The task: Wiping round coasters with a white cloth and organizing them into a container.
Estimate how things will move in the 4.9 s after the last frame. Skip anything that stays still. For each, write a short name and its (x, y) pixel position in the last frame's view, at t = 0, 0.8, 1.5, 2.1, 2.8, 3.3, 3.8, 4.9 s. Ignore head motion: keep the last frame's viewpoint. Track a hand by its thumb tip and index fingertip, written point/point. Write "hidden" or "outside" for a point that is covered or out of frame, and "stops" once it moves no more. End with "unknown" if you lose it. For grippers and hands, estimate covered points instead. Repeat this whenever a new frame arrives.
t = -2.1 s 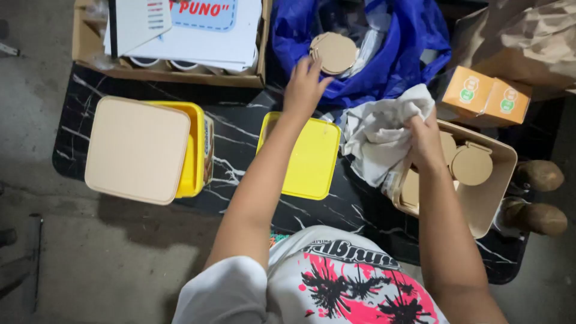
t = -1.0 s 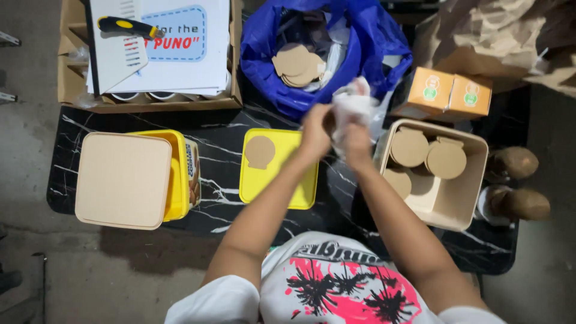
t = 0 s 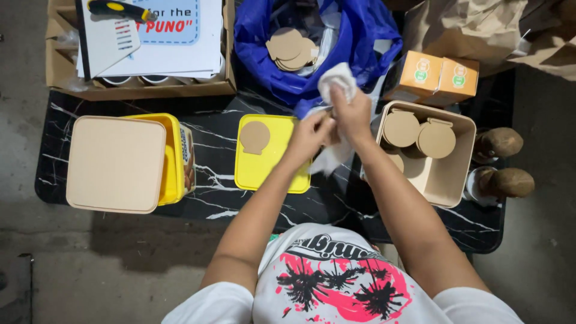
white cloth: (335, 103) (367, 92) (382, 110) (372, 108) (360, 105) (360, 88) (362, 98) (357, 96)
round tan coaster: (330, 132) (333, 104) (247, 138) (257, 133) stops
round tan coaster: (286, 44) (286, 44) (286, 44) (286, 44) (309, 41) (343, 103) (346, 106) hidden
left hand: (335, 122)/(332, 119) (336, 110)/(329, 110) (246, 133)/(254, 122) (281, 87)/(280, 76) (303, 37)/(298, 38) (340, 112)/(336, 112) (339, 115)/(339, 102) (348, 115)/(349, 102)
right hand: (340, 83)/(337, 85) (362, 86)/(356, 89) (418, 71)/(408, 71) (404, 88)/(389, 79) (388, 90)/(371, 82) (360, 80)/(355, 84) (377, 71)/(363, 79) (350, 100)/(345, 101)

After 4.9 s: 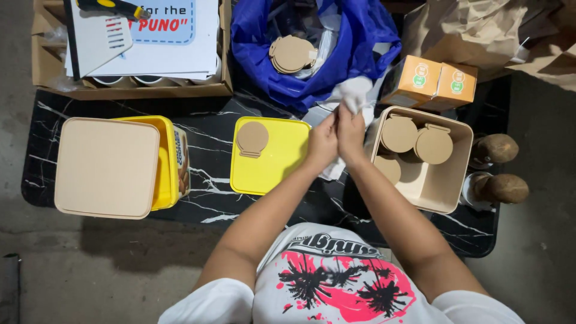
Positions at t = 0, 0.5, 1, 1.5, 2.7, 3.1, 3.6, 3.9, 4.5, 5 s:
white cloth: (351, 99) (329, 112) (356, 110) (353, 118) (353, 108) (345, 113) (342, 101) (336, 101) (341, 98) (363, 94)
round tan coaster: hidden hidden (317, 114) (255, 132) stops
round tan coaster: (291, 52) (291, 52) (291, 52) (291, 52) (337, 98) (323, 104) (333, 122) (327, 120) (335, 114) (343, 109)
left hand: (342, 118)/(343, 105) (339, 121)/(345, 103) (298, 119)/(303, 111) (254, 124)/(251, 112) (337, 125)/(338, 75) (314, 116)/(317, 117) (335, 131)/(335, 118) (330, 129)/(330, 121) (332, 124)/(331, 117) (338, 123)/(337, 121)
right hand: (344, 103)/(338, 104) (365, 93)/(348, 98) (403, 84)/(382, 81) (393, 87)/(375, 90) (377, 86)/(353, 85) (349, 90)/(343, 90) (351, 99)/(344, 101) (343, 100)/(345, 97) (332, 100)/(352, 90) (364, 88)/(352, 98)

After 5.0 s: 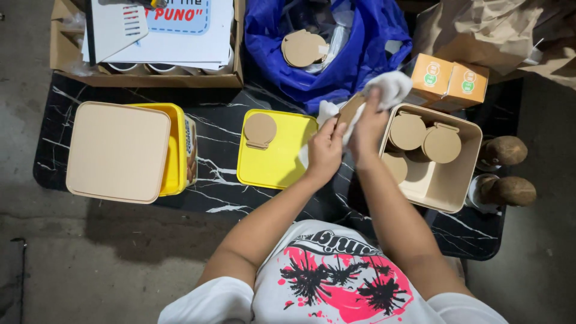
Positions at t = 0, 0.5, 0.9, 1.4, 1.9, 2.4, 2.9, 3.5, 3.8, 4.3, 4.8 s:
white cloth: (371, 97) (347, 112) (329, 109) (347, 112) (350, 128) (359, 125) (357, 124) (361, 120) (351, 98) (336, 103) (333, 105)
round tan coaster: (350, 112) (342, 115) (334, 117) (325, 119) (325, 114) (254, 132) stops
left hand: (344, 125)/(343, 123) (316, 117)/(316, 105) (323, 113)/(325, 98) (314, 101)/(323, 92) (316, 117)/(311, 109) (244, 127)/(242, 120) (277, 91)/(273, 82) (317, 63)/(301, 47) (340, 114)/(341, 103) (333, 136)/(331, 131) (331, 128)/(330, 128)
right hand: (372, 92)/(359, 101) (334, 134)/(336, 116) (322, 117)/(325, 100) (343, 105)/(337, 101) (351, 109)/(353, 102) (369, 103)/(371, 100) (369, 118)/(369, 107) (370, 113)/(369, 106) (350, 101)/(340, 97) (341, 91)/(342, 93) (338, 106)/(340, 101)

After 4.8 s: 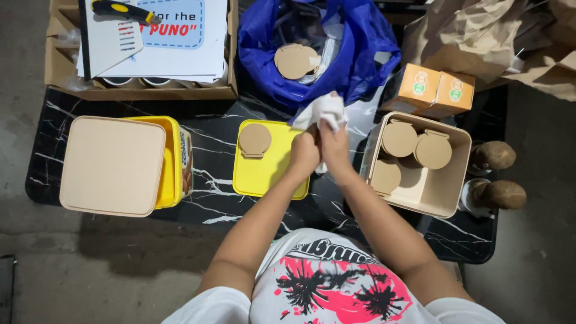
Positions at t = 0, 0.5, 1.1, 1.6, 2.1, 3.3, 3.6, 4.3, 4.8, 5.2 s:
white cloth: (324, 112) (327, 115) (330, 118) (337, 118) (337, 115) (364, 126) (363, 126) (362, 96) (324, 106) (336, 104)
round tan coaster: hidden (323, 127) (323, 124) (315, 122) hidden (250, 135) stops
round tan coaster: (293, 61) (293, 61) (293, 61) (293, 61) (293, 61) (293, 61) (293, 61) (338, 110) hidden hidden
left hand: (324, 135)/(323, 135) (327, 131)/(325, 137) (326, 129)/(331, 131) (308, 110)/(324, 120) (333, 132)/(333, 124) (252, 134)/(240, 125) (305, 73)/(286, 53) (340, 133)/(331, 91) (319, 129)/(318, 118) (324, 133)/(324, 118)
right hand: (329, 114)/(332, 109) (335, 116)/(335, 112) (336, 122)/(350, 108) (326, 144)/(325, 132) (331, 126)/(342, 100) (401, 104)/(397, 98) (398, 109)/(388, 101) (354, 99)/(347, 95) (315, 113)/(325, 94) (348, 97)/(336, 109)

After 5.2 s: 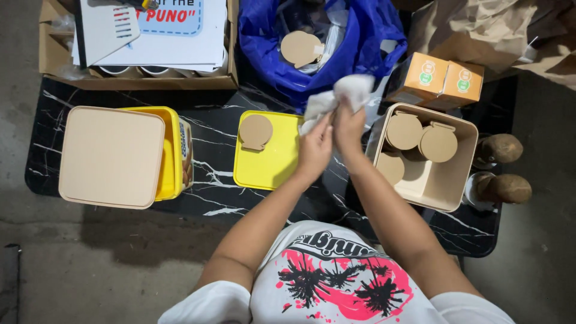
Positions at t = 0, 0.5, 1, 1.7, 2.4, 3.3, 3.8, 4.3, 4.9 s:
white cloth: (342, 97) (336, 104) (355, 108) (335, 109) (364, 119) (366, 117) (368, 115) (353, 88) (362, 94)
round tan coaster: hidden hidden (338, 105) (332, 114) (325, 122) (255, 128) stops
round tan coaster: (299, 47) (299, 47) (299, 47) (299, 47) (299, 47) (299, 47) (302, 46) (322, 74) (348, 113)
left hand: (329, 127)/(330, 111) (330, 125)/(329, 109) (330, 121)/(329, 110) (331, 120)/(337, 131) (317, 127)/(311, 123) (295, 79)/(281, 65) (295, 49)/(285, 35) (337, 115)/(332, 110) (344, 125)/(340, 118)
right hand: (354, 90)/(341, 103) (335, 107)/(344, 93) (357, 109)/(343, 103) (337, 131)/(338, 100) (379, 97)/(382, 88) (382, 104)/(384, 100) (380, 107)/(380, 103) (343, 89)/(346, 77) (351, 98)/(353, 90)

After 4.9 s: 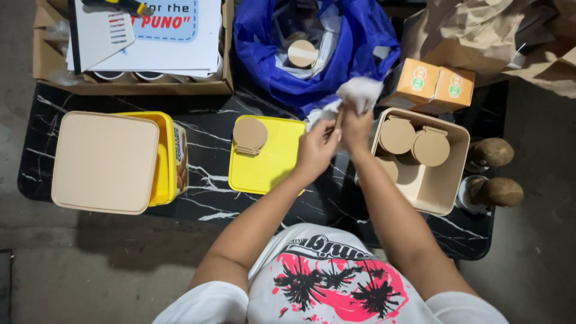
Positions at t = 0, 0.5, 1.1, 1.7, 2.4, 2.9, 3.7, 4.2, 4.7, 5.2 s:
white cloth: (355, 99) (343, 104) (361, 93) (333, 115) (351, 103) (348, 118) (365, 111) stops
round tan coaster: (340, 118) (341, 118) (341, 117) (331, 137) (332, 124) (329, 111) (254, 130) (256, 132) hidden hidden
left hand: (337, 130)/(333, 122) (332, 131)/(330, 119) (335, 131)/(333, 122) (327, 125)/(335, 120) (334, 121)/(336, 114) (319, 108)/(322, 102) (254, 115)/(258, 106) (263, 116)/(262, 107) (305, 61)/(308, 60) (323, 5)/(322, 1)
right hand: (344, 103)/(346, 94) (334, 107)/(344, 88) (350, 101)/(348, 96) (335, 119)/(339, 96) (353, 98)/(340, 98) (371, 100)/(351, 95) (371, 102)/(372, 109) (371, 106)/(372, 105) (369, 108)/(371, 102) (368, 113)/(372, 104)

